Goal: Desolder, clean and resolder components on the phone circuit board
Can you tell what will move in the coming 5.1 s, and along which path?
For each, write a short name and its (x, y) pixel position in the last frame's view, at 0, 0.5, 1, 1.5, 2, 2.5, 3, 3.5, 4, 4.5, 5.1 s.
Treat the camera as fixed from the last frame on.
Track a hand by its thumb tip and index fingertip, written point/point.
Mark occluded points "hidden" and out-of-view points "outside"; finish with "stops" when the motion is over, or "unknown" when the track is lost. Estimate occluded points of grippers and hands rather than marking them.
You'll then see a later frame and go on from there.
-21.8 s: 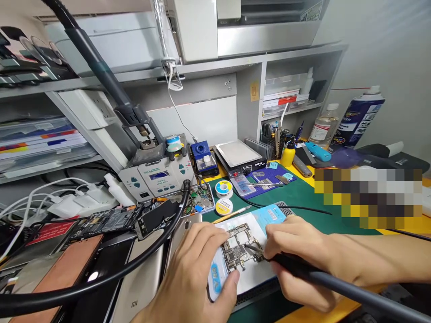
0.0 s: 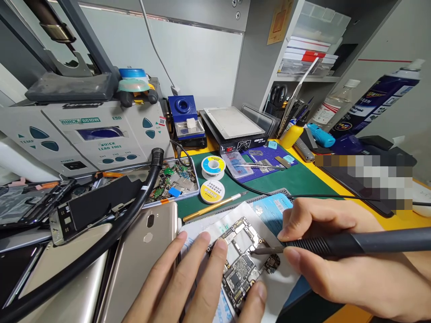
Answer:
soldering iron with dark grey handle: (347, 244) (345, 229) (353, 206) (354, 201) (369, 190) (354, 200) (294, 210) (300, 211) (348, 193) (344, 197) (337, 194)
phone circuit board: hidden hidden (232, 250) (243, 258) (252, 282) (243, 298) (271, 321) (255, 292) (270, 239) (264, 234) (265, 238)
right hand: (283, 248)/(295, 247) (280, 238)/(299, 240) (286, 215)/(303, 223) (300, 211)/(318, 218) (320, 195)/(326, 202) (290, 188)/(278, 184) (245, 204)/(239, 193) (263, 208)/(247, 193) (293, 189)/(260, 179) (283, 212)/(269, 190) (284, 211)/(263, 189)

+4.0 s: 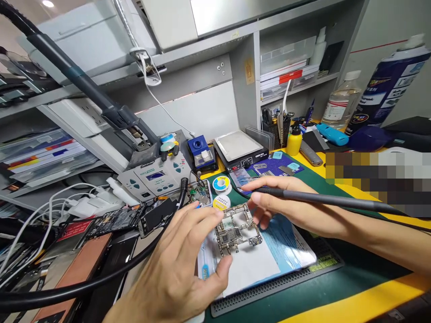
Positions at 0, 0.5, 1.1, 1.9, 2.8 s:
soldering iron with dark grey handle: (296, 196) (286, 199) (286, 197) (286, 192) (282, 200)
left hand: (215, 248)/(221, 217) (223, 251)/(222, 223) (223, 250)/(217, 217) (225, 248)/(209, 206) (227, 248)/(215, 212)
right hand: (246, 197)/(241, 192) (246, 213)/(241, 198) (247, 212)/(242, 198) (246, 207)/(242, 192) (245, 217)/(241, 200)

